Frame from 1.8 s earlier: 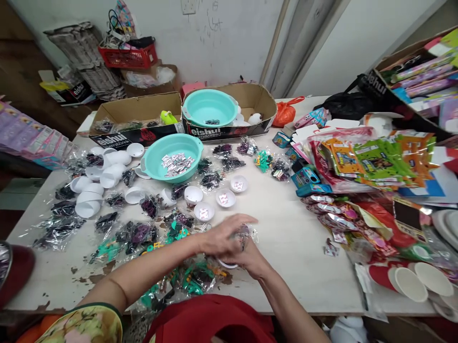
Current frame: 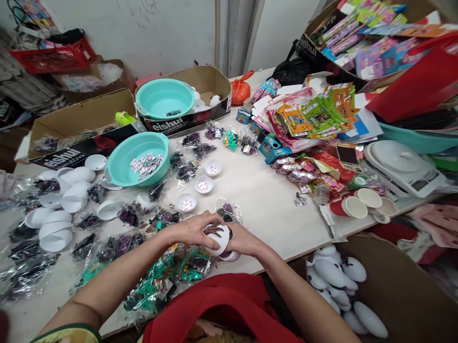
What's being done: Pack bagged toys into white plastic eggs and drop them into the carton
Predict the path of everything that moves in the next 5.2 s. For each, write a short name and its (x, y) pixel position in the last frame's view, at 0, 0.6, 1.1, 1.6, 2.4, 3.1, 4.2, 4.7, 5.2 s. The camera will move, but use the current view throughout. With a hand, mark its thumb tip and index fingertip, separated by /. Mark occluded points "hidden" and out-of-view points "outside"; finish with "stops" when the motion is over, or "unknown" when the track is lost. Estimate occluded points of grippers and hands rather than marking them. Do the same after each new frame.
white egg bottom half: (230, 253) (240, 235) (240, 225) (244, 227) (240, 231) (234, 248) hidden hidden hidden
white egg top with brown claw mark: (217, 238) (223, 232) (224, 221) (225, 225) (223, 228) (217, 239) hidden hidden hidden
white egg bottom half: (187, 203) (187, 203) (187, 203) (187, 203) (187, 203) (187, 203) (219, 200) (214, 202) (214, 202)
left hand: (218, 249)/(226, 226) (222, 248)/(229, 223) (226, 240)/(230, 218) (223, 239)/(228, 216) (226, 234)/(226, 215) (228, 232)/(223, 228) (219, 214)/(220, 207) (157, 197)/(150, 191) (162, 205)/(165, 204)
right hand: (218, 249)/(213, 234) (234, 241)/(228, 216) (231, 237)/(233, 209) (236, 236)/(235, 206) (232, 242)/(231, 215) (233, 242)/(231, 237) unknown

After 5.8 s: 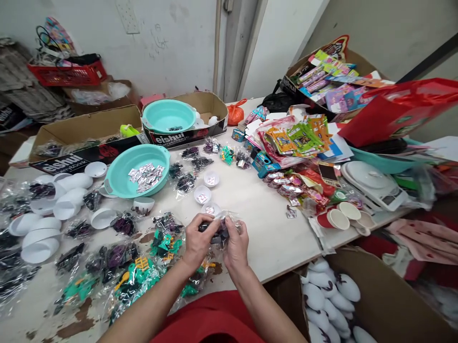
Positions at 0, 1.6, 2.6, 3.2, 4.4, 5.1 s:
white egg bottom half: (210, 210) (210, 210) hidden (206, 255) (212, 261) (216, 258)
white egg top with brown claw mark: (143, 205) (143, 205) (143, 205) (143, 205) (201, 232) (213, 239)
bagged dark toy: (218, 231) (232, 248) (221, 212) (211, 236) (217, 250) hidden
left hand: (217, 221)/(213, 222) (238, 240)/(238, 246) (229, 206)/(231, 206) (214, 223)/(221, 218) (195, 212)/(196, 215) (217, 250)/(215, 226)
right hand: (228, 216)/(234, 218) (224, 232)/(220, 238) (216, 230)/(212, 208) (203, 254)/(202, 239) (213, 271)/(208, 244) (206, 255)/(210, 234)

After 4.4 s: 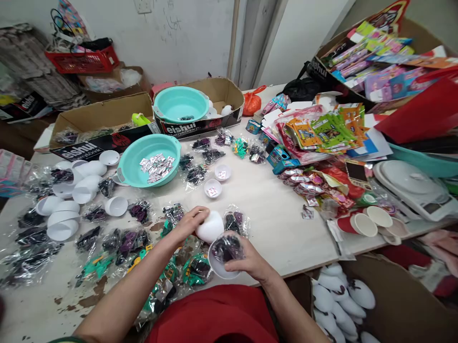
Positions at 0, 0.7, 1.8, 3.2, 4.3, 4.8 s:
white egg bottom half: (223, 259) (227, 255) (246, 242) (250, 242) (253, 244) (325, 300)
white egg top with brown claw mark: (210, 227) (224, 236) (224, 239) (227, 239) (235, 239) (314, 280)
left hand: (206, 207)/(207, 209) (228, 248)/(227, 223) (226, 256)/(238, 231) (232, 256)/(242, 228) (248, 237)/(241, 223) (193, 216)/(186, 198)
right hand: (224, 270)/(219, 241) (216, 252)/(221, 230) (238, 242)/(233, 224) (242, 242)/(236, 220) (254, 233)/(242, 234) (333, 290)/(324, 288)

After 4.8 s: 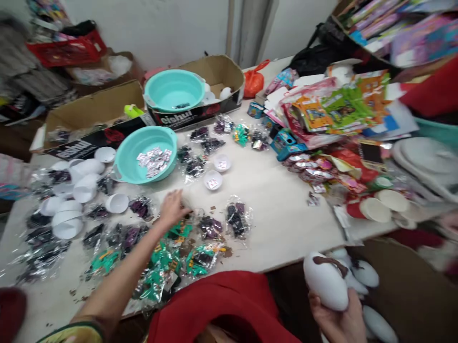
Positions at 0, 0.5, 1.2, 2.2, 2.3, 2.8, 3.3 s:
white egg bottom half: (213, 180) (213, 180) (213, 180) (213, 180) (213, 180) (216, 192) (213, 208)
bagged dark toy: (187, 209) (191, 209) (225, 242) (231, 192) (218, 173) (217, 183) hidden
left hand: (194, 210)/(187, 192) (185, 201)/(179, 200) (221, 210)/(217, 209) (231, 189)/(231, 193) (219, 173)/(219, 178) (213, 175)/(213, 184) (209, 201)/(212, 205)

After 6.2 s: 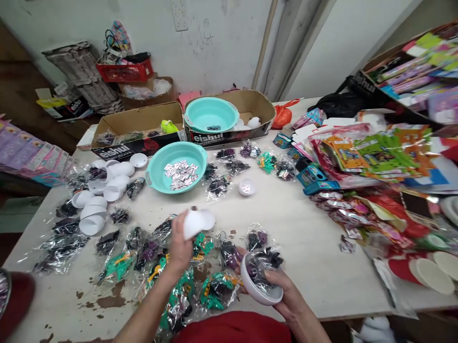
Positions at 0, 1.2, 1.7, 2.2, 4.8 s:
white egg bottom half: (260, 280) outside (383, 340) (389, 333) hidden
white egg top with brown claw mark: (196, 223) (284, 294) (286, 290) (280, 281) hidden
bagged dark toy: (262, 266) (296, 324) hidden hidden hidden
left hand: (184, 235)/(183, 210) (290, 321)/(299, 279) (290, 319)/(286, 269) (291, 309)/(289, 267) unknown
right hand: (264, 270)/(247, 256) (290, 318)/(275, 275) (305, 316)/(295, 262) (296, 319)/(289, 257) outside

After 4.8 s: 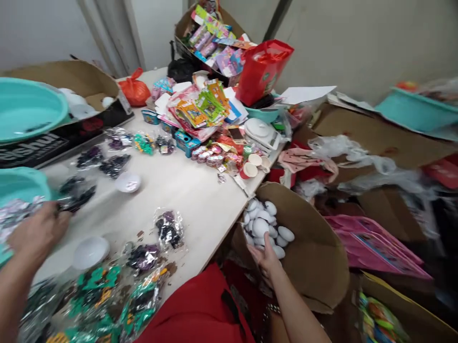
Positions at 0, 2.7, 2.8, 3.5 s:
white egg bottom half: (128, 183) (128, 183) (128, 183) (123, 197)
bagged dark toy: (77, 195) (123, 206) (109, 193) (115, 195)

